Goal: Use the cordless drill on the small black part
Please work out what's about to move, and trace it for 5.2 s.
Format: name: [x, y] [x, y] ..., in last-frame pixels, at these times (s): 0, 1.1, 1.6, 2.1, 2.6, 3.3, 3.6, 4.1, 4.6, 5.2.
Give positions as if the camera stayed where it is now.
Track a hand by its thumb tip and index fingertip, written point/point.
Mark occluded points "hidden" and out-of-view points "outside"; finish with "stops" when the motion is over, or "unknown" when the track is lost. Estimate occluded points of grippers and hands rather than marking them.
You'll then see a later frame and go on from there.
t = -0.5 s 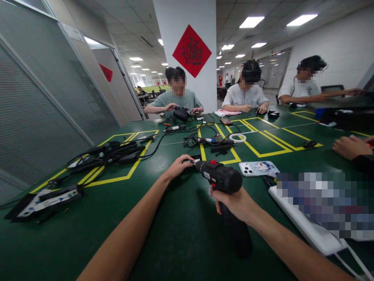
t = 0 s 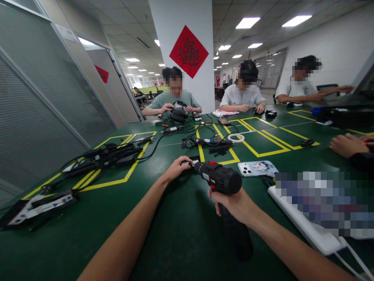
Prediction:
right hand: [212, 195]/[210, 195] [214, 195]/[211, 193] [215, 197]/[211, 195] [215, 201]/[212, 201] stops

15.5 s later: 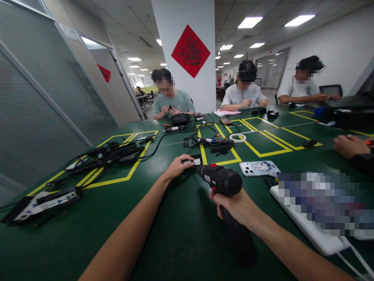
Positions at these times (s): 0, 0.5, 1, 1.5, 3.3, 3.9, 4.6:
black and red cordless drill: [227, 191] [227, 192] [226, 194] [206, 210] [217, 222] stops
small black rectangular part: [192, 162] [192, 161] [192, 161] [191, 161] [194, 161] [194, 169] [129, 184]
left hand: [194, 164]/[195, 160] [194, 164]/[195, 160] [194, 165]/[195, 160] [194, 166]/[195, 158] [197, 171]/[199, 159] [199, 173]/[200, 161] [145, 180]/[137, 177]
right hand: [214, 198]/[212, 195] [214, 198]/[212, 197] [212, 197]/[210, 189] [215, 225]/[213, 182] unknown

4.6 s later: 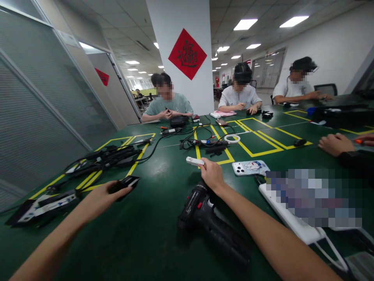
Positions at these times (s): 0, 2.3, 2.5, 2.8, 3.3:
small black rectangular part: [125, 186] hidden hidden [53, 250] [53, 250]
right hand: [201, 165]/[200, 162] [183, 177]/[187, 182] [183, 177]/[187, 182] [188, 176]/[185, 176] [188, 182]/[183, 165]

